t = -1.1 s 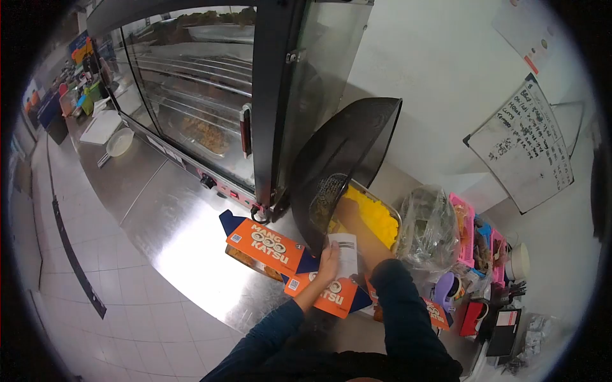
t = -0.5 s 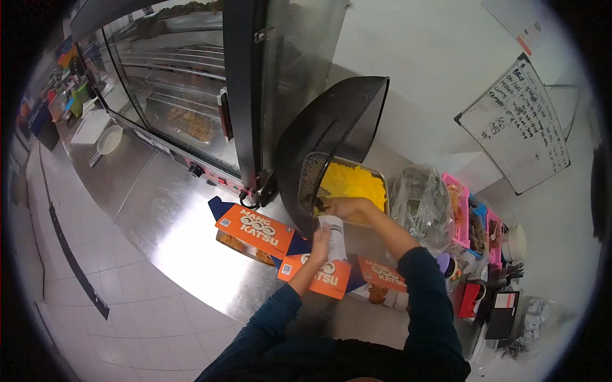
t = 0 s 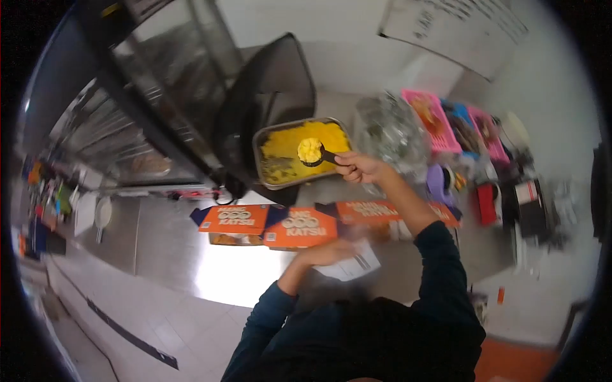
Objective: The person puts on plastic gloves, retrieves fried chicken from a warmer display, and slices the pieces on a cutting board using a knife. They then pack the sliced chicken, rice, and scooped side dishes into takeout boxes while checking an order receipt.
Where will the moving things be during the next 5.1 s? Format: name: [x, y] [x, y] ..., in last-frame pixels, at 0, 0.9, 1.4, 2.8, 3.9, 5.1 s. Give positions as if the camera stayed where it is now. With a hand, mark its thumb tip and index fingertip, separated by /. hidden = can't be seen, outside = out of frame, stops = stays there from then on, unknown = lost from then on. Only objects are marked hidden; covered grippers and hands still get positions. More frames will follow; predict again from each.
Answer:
white paper receipt: [352, 262] [410, 186] [406, 230] [321, 201] [307, 199] hidden
black serving scoop: [318, 154] [435, 221] [442, 224] [282, 140] [287, 171] [392, 221]
left hand: [357, 250]/[359, 254] [407, 168]/[416, 180] [416, 222]/[411, 221] [307, 195]/[296, 189] [287, 191]/[295, 189] [348, 217]/[341, 216]
right hand: [338, 157]/[341, 164] [442, 232]/[435, 236] [445, 236]/[438, 240] [295, 153]/[287, 136] [296, 170]/[292, 169] [405, 234]/[397, 227]

